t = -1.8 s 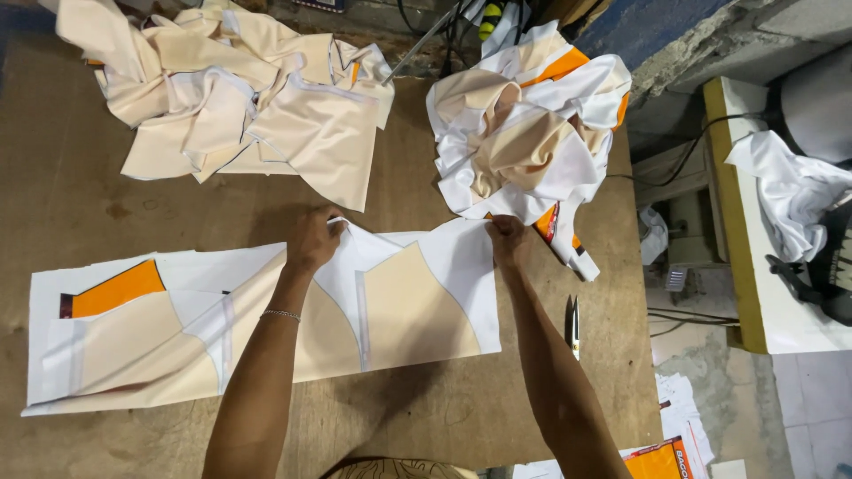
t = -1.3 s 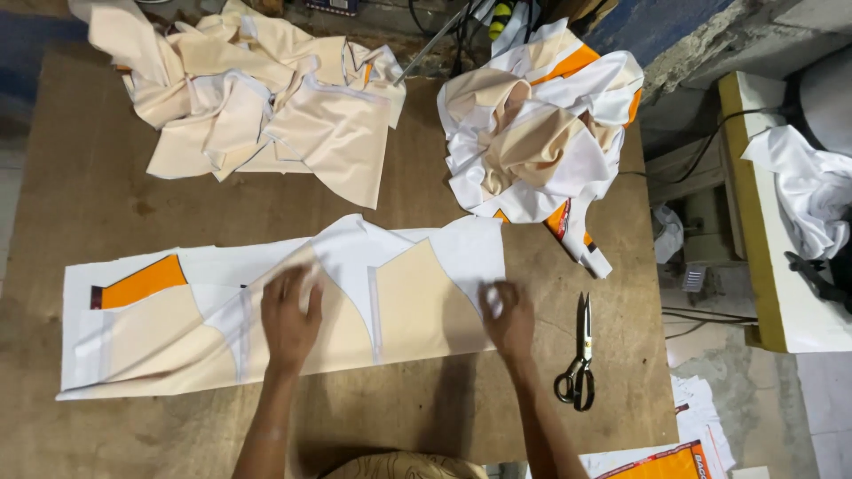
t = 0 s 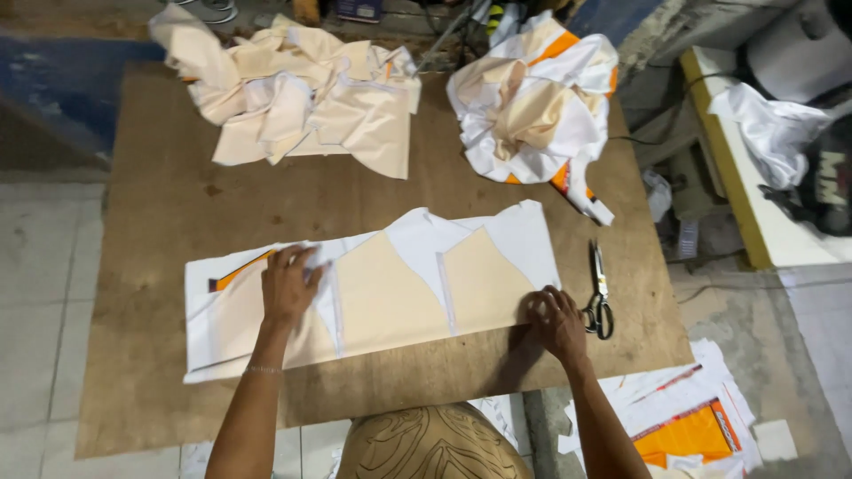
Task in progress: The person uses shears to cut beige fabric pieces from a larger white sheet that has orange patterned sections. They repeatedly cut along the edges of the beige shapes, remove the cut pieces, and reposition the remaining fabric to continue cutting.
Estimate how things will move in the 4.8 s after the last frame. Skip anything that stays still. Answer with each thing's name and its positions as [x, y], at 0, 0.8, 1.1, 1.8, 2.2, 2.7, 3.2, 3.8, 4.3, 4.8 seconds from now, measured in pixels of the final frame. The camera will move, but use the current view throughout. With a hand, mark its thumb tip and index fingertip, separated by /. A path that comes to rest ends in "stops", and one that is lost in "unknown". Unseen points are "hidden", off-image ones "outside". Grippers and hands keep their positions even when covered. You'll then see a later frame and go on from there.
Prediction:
black-handled shears: [599, 293] [579, 309] [503, 409] [450, 374] [448, 365] [445, 341] [443, 324] [438, 291] [441, 289] [548, 383]
white fabric sheet with beige and orange print: [373, 293] [349, 287] stops
beige fabric sleeve piece: [386, 295] [362, 291] [373, 291] stops
left hand: [318, 271]/[312, 253] [461, 234]/[465, 215] [410, 278]/[404, 267] [405, 305]/[391, 290] [419, 318]/[390, 291] [419, 322]/[390, 291] [420, 324]/[390, 291] [421, 322]/[391, 290] [422, 323]/[392, 291] [475, 313]/[459, 279]
right hand: [532, 311]/[538, 294] [567, 340]/[584, 332] [498, 423]/[505, 422] [447, 392]/[452, 397] [444, 382]/[451, 393] [439, 351]/[445, 363] [433, 327]/[444, 339] [434, 287]/[440, 316] [431, 293]/[439, 307] [549, 408]/[550, 398]

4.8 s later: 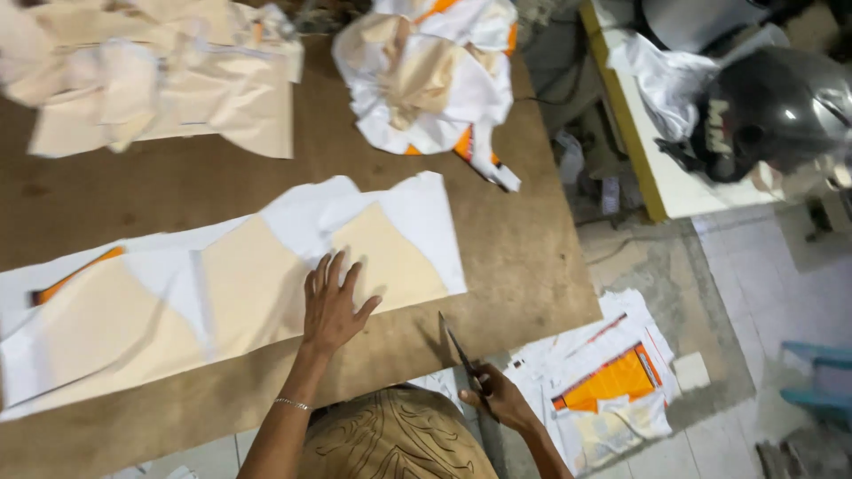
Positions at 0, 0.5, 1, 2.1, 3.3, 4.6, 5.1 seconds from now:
black-handled shears: [463, 359] [465, 327] [468, 325] [458, 270] [415, 245] [489, 203] [445, 197]
wide white fabric scrap: hidden hidden hidden hidden [427, 212] [536, 320] hidden
left hand: [377, 297]/[359, 263] [424, 281]/[404, 243] [429, 285]/[404, 242] [435, 290]/[393, 238] [397, 290]/[390, 240] [489, 285]/[473, 260] [447, 286]/[408, 276]
right hand: [458, 387]/[464, 374] [456, 347]/[462, 345] [460, 352]/[471, 346] [468, 298]/[471, 288] [420, 275]/[424, 268] [480, 224]/[488, 229] [462, 212]/[467, 211]

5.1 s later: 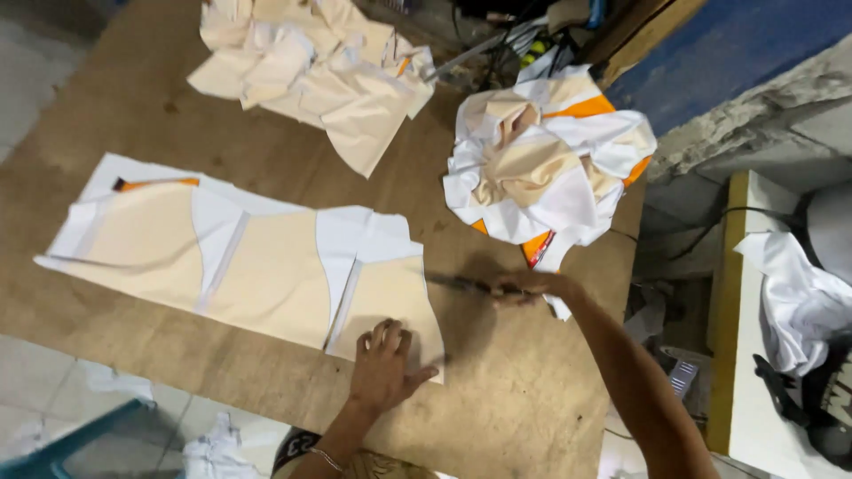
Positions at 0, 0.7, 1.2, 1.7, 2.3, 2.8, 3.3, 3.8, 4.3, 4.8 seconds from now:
black-handled shears: [479, 286] [450, 247] [433, 248] [422, 256] [405, 279] [491, 244] [450, 292] [446, 333] stops
beige fabric sleeve piece: [389, 317] [389, 317] [389, 317] [389, 317] [389, 317] [363, 157] [290, 74] stops
beige fabric sleeve piece: [273, 277] [273, 277] [273, 277] [273, 277] [273, 277] [273, 277] [273, 277] [273, 277] [276, 287] [278, 295]
left hand: [435, 372]/[405, 338] [437, 359]/[403, 335] [438, 356]/[405, 333] [436, 356]/[405, 334] [414, 363]/[414, 336] [338, 180]/[327, 161] [271, 346]/[280, 320] [94, 261]/[69, 261] [67, 248]/[64, 244] [61, 288]/[58, 281]
right hand: [490, 310]/[497, 310] [479, 255]/[470, 251] [457, 269]/[457, 256] [451, 261]/[445, 261] [416, 305]/[435, 292] [508, 264]/[509, 254] [454, 310]/[476, 304] [368, 343]/[380, 340] [334, 337]/[347, 341] [323, 356]/[347, 353]

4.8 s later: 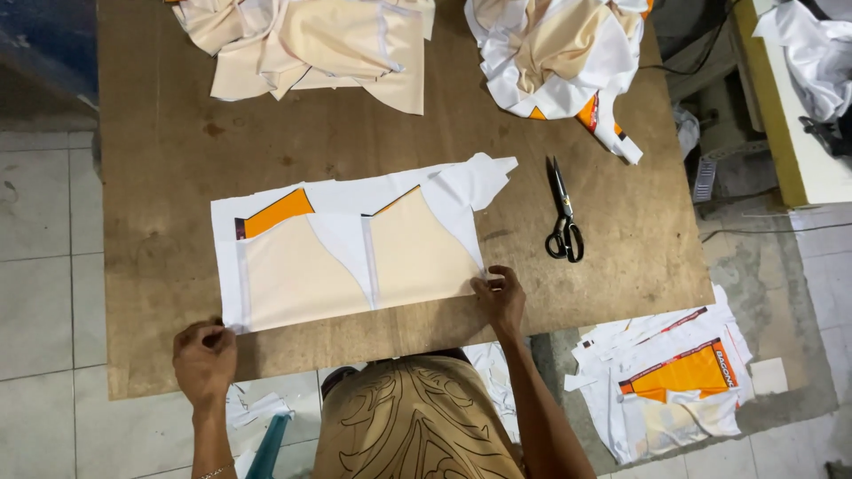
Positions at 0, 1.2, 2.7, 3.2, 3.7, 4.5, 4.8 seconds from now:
black-handled shears: [562, 213] [562, 213] [494, 345] [387, 343] [385, 338] [376, 297] [373, 287]
white fabric sheet with beige and orange print: [353, 250] [354, 253] [318, 225] stops
left hand: [229, 334]/[223, 330] [276, 228]/[270, 228] [358, 281]/[350, 244] [360, 282]/[354, 245] [365, 288]/[348, 240] [371, 291]/[335, 234] [371, 289]/[336, 235]
right hand: [475, 282]/[488, 272] [448, 187]/[453, 187] [486, 364]/[488, 363] [381, 373]/[387, 371] [378, 364]/[388, 368] [372, 313]/[378, 325] [368, 304]/[376, 310]

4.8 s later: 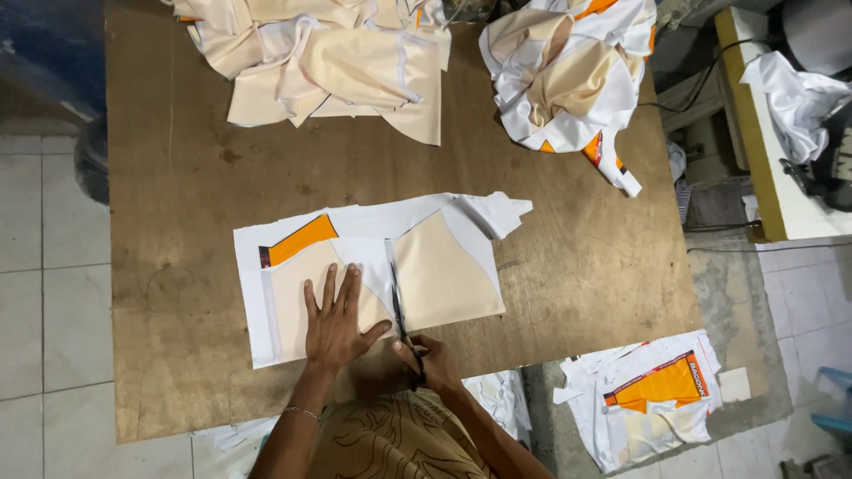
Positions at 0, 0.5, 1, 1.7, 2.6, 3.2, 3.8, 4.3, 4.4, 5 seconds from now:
black-handled shears: [401, 326] [398, 314] [394, 289] [393, 253] [529, 350] [532, 344] [523, 323] [524, 317] [519, 307] [509, 292]
left hand: [392, 323]/[356, 268] [391, 324]/[358, 266] [392, 326]/[360, 268] [385, 323]/[370, 277] [483, 313]/[472, 276] [482, 313]/[470, 273] [481, 317]/[468, 275] [483, 316]/[465, 271] [484, 316]/[461, 269] [484, 316]/[454, 266]
right hand: [394, 342]/[396, 344] [386, 329]/[394, 336] [387, 300]/[392, 313] [393, 258]/[395, 272] [520, 385]/[524, 365] [522, 380]/[526, 368] [514, 358]/[528, 347] [519, 354]/[528, 335] [514, 342]/[521, 323] [510, 326]/[520, 307]

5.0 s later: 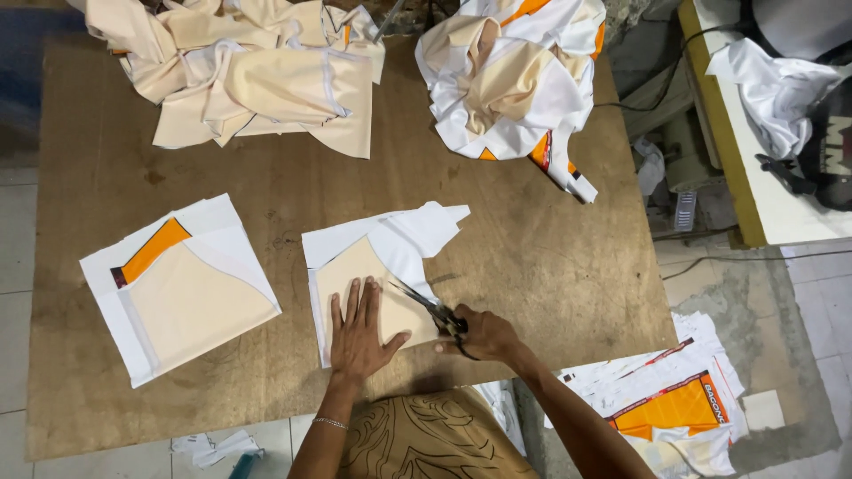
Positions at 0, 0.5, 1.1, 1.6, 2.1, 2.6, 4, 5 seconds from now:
black-handled shears: [433, 309] [415, 301] [390, 284] [383, 275] [422, 232] [383, 229] [462, 229] [475, 308]
white fabric sheet with beige and orange print: [182, 289] [182, 289] [182, 289] [182, 289] [182, 289] [182, 289] [182, 289] [150, 300]
jagged white fabric scrap: [419, 237] [419, 237] [419, 237] [419, 237] [419, 237] [419, 237] [400, 231] [532, 355]
left hand: [412, 334]/[377, 282] [412, 334]/[376, 283] [407, 333]/[371, 283] [407, 334]/[375, 288] [413, 308]/[386, 281] [420, 304]/[392, 286] [435, 258]/[403, 231] [268, 285]/[236, 261]
right hand: [436, 345]/[456, 324] [411, 333]/[431, 322] [373, 314]/[403, 311] [367, 302]/[393, 300] [448, 259]/[444, 230] [418, 243]/[402, 217] [458, 249]/[466, 240] [467, 314]/[475, 334]

